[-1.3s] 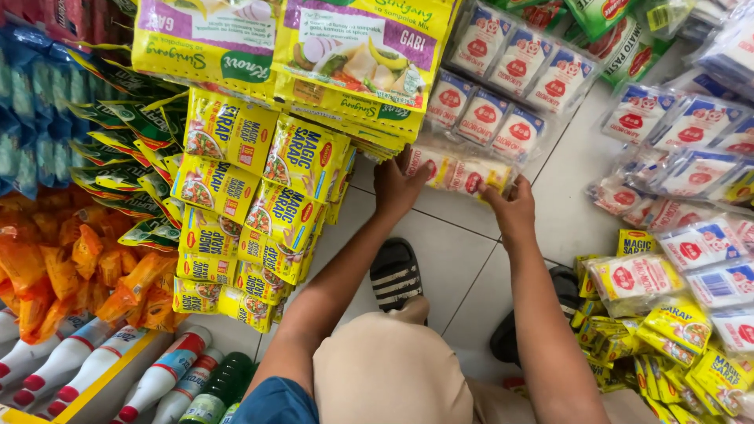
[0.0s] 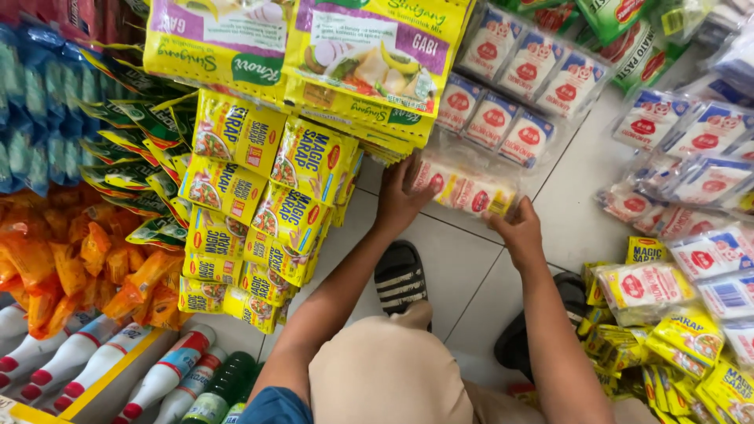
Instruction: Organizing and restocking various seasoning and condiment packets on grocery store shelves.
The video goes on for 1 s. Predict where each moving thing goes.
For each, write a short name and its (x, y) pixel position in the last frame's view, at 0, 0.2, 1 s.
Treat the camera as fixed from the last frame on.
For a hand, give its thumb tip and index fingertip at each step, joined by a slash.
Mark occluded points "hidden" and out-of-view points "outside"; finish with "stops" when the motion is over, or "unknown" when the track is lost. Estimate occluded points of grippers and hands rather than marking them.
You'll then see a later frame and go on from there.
clear pack of red, white and yellow Ajinomoto sachets: (464, 190) (460, 182) (453, 163)
right hand: (490, 207)/(498, 202) (475, 208)/(491, 194) (484, 187)/(490, 180)

